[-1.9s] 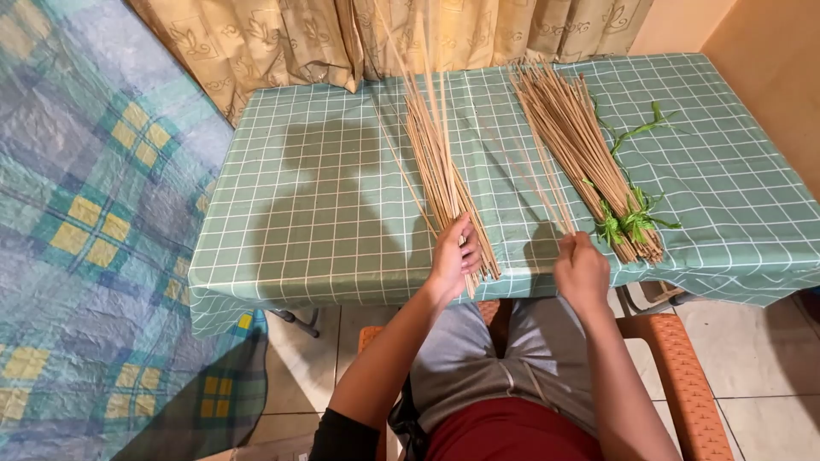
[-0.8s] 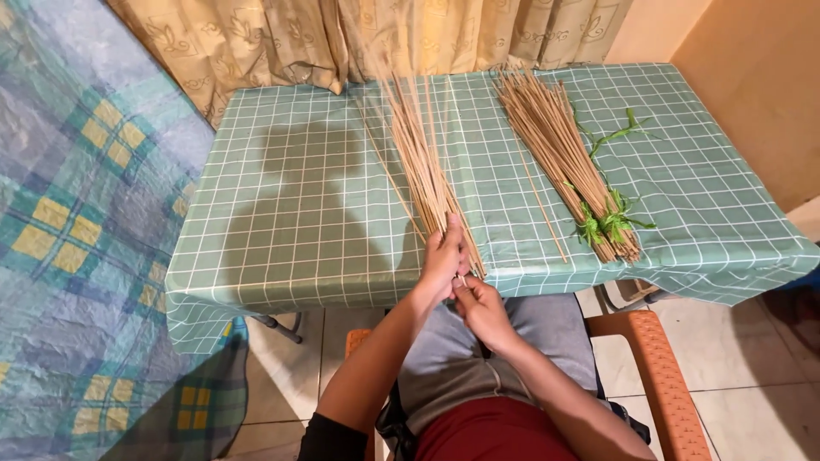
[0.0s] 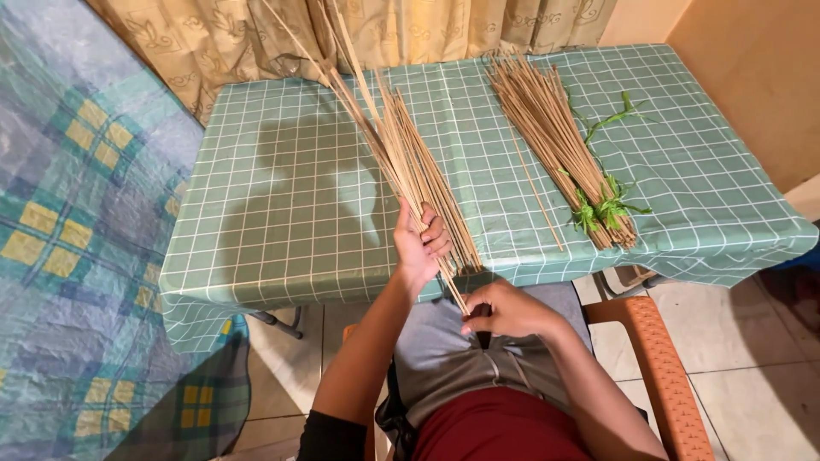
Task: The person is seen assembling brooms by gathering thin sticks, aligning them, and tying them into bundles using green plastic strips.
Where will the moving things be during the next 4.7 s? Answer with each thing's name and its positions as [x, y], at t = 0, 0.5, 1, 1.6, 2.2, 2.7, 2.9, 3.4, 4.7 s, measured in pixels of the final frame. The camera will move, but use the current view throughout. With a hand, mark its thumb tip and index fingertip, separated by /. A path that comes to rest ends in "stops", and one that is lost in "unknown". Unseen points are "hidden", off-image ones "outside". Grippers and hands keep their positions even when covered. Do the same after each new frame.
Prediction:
gathered bunch of thin sticks: [396, 156] [404, 148] [403, 143] [400, 148] [388, 144] [418, 150] [410, 152] [382, 138] [415, 128]
loose pile of thin sticks: [433, 183] [433, 183] [433, 183] [433, 183] [433, 183] [433, 183] [433, 183] [433, 183] [452, 152]
single thin stick: [538, 196] [538, 196] [538, 196] [526, 179] hidden hidden hidden hidden hidden
left hand: [400, 197]/[425, 222] [415, 200]/[442, 226] [417, 199]/[441, 226] [414, 200]/[439, 223] [439, 197]/[438, 217] [457, 209]/[450, 225] [453, 208]/[450, 226] [425, 192]/[421, 225] [429, 182]/[442, 200]
right hand: [466, 328]/[466, 322] [457, 296]/[465, 298] [537, 230]/[543, 215] [552, 243]/[575, 206] [459, 289]/[471, 241] [460, 281]/[464, 268] [459, 281]/[460, 267] [491, 264]/[487, 258] [452, 249]/[459, 220]

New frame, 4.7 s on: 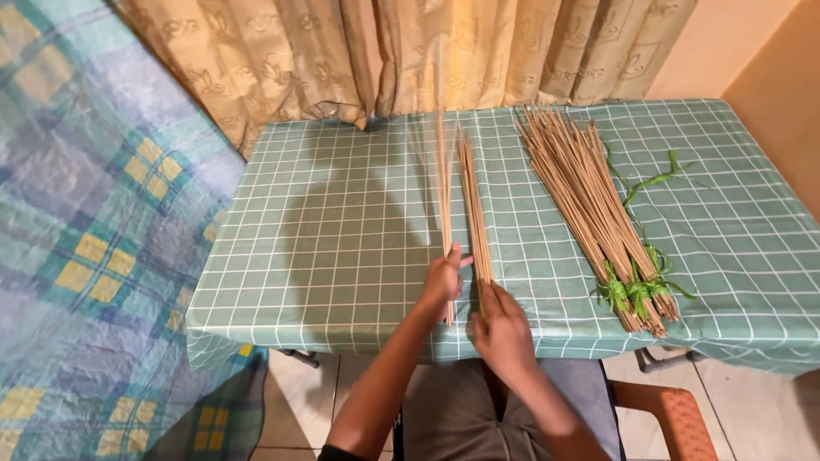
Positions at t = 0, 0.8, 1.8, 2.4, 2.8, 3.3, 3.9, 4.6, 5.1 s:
gathered bunch of thin sticks: [443, 186] [466, 226] [450, 224] [442, 222] [457, 224] [451, 221] [447, 216] [444, 221] [452, 222]
loose pile of thin sticks: [477, 224] [505, 240] [512, 261] stops
left hand: [453, 241]/[466, 258] [487, 278]/[477, 307] [472, 275]/[469, 304] [468, 273]/[469, 303] [456, 274]/[475, 303] [441, 271]/[471, 298] [440, 271]/[474, 294] [476, 276]/[473, 306] [458, 272]/[473, 298]
right hand: [472, 314]/[481, 284] [539, 288]/[546, 284] [516, 335]/[520, 319] [471, 394]/[471, 375] [477, 371]/[503, 358] [536, 337]/[551, 334] [601, 336]/[596, 340] [483, 376]/[483, 378] [533, 341]/[552, 341]

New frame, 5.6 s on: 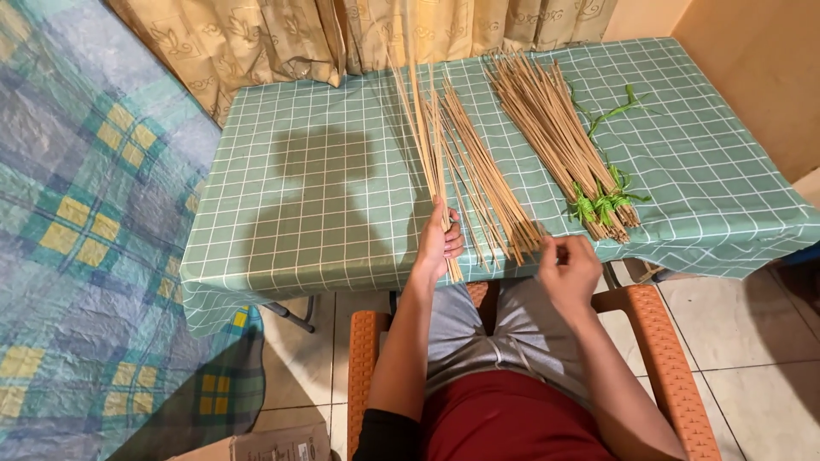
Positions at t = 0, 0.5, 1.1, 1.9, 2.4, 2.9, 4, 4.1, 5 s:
left hand: [435, 198]/[455, 219] [461, 207]/[454, 225] [450, 202]/[455, 225] [425, 202]/[456, 221] [429, 202]/[457, 222] [429, 201]/[457, 221] [460, 203]/[459, 224] [454, 201]/[455, 224] [447, 201]/[458, 224]
right hand: [548, 239]/[549, 248] [464, 296]/[465, 298] [443, 310]/[455, 284] [510, 265]/[526, 263] [523, 257]/[529, 260] [526, 249]/[528, 257] [451, 286]/[458, 293] [448, 279]/[466, 283] [453, 271]/[462, 266]

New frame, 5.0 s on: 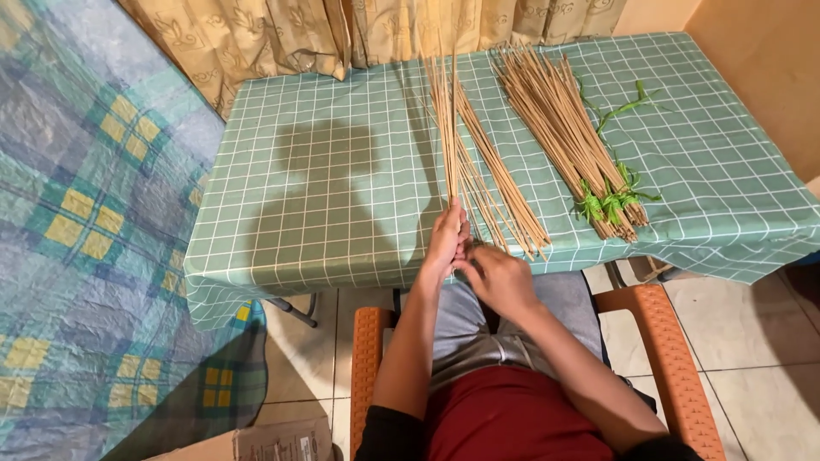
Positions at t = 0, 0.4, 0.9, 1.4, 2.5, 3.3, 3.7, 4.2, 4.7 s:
left hand: [454, 196]/[465, 220] [439, 197]/[461, 221] [439, 197]/[461, 221] [441, 198]/[461, 221] [471, 201]/[468, 222] [457, 197]/[462, 219] [458, 199]/[464, 222] [444, 198]/[461, 221] [449, 199]/[459, 221]
right hand: [459, 267]/[467, 263] [513, 250]/[524, 240] [521, 243]/[526, 239] [519, 231]/[522, 233] [462, 271]/[464, 252] [457, 296]/[467, 271] [459, 275]/[473, 253] [487, 242]/[497, 216] [528, 222]/[528, 203]

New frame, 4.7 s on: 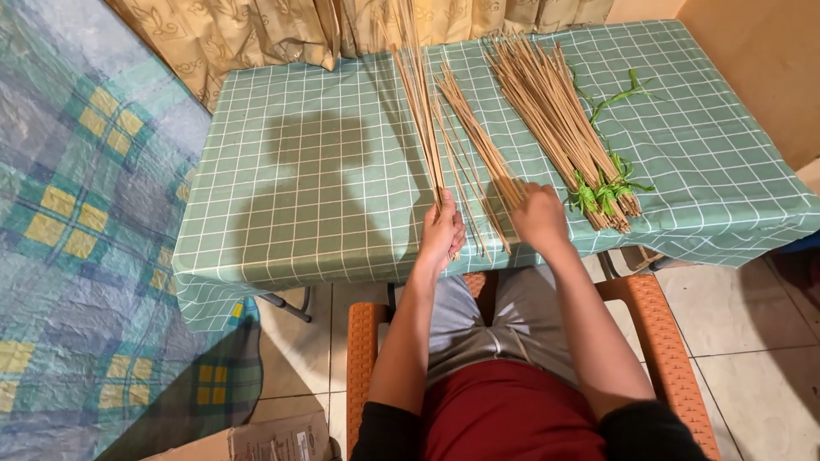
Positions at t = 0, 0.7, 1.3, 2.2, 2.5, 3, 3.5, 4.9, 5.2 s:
left hand: [443, 190]/[453, 212] [459, 199]/[456, 214] [460, 190]/[462, 212] [455, 191]/[457, 215] [454, 192]/[455, 214] [455, 189]/[452, 214] [448, 192]/[451, 214] [455, 194]/[457, 221] [457, 193]/[459, 223]
right hand: [522, 212]/[522, 193] [461, 255]/[465, 243] [465, 258]/[473, 253] [459, 279]/[465, 262] [483, 237]/[489, 218] [502, 225]/[504, 203] [539, 203]/[539, 191] [462, 286]/[477, 273] [454, 280]/[465, 258]

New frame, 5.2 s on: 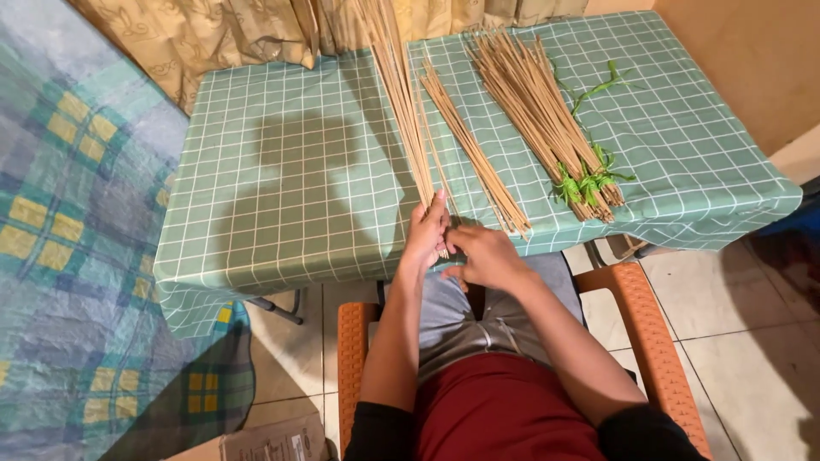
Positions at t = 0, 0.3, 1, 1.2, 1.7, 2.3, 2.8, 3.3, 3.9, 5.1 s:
gathered bunch of thin sticks: [409, 128] [404, 126] [401, 126] [403, 125] [401, 124] [400, 124] [397, 125] [398, 123] [421, 115] [403, 123]
single thin stick: [443, 175] [443, 175] [444, 168] [449, 167] [454, 162] [460, 164] [460, 164] [460, 164] [460, 164] hidden
right hand: [443, 276]/[453, 253] [443, 271]/[456, 247] [466, 225]/[473, 221] [468, 222]/[476, 225] [474, 221]/[487, 211] [476, 219]/[479, 213] [480, 216]/[489, 215] [491, 206]/[496, 197] [453, 232]/[454, 231] [537, 191]/[539, 189]

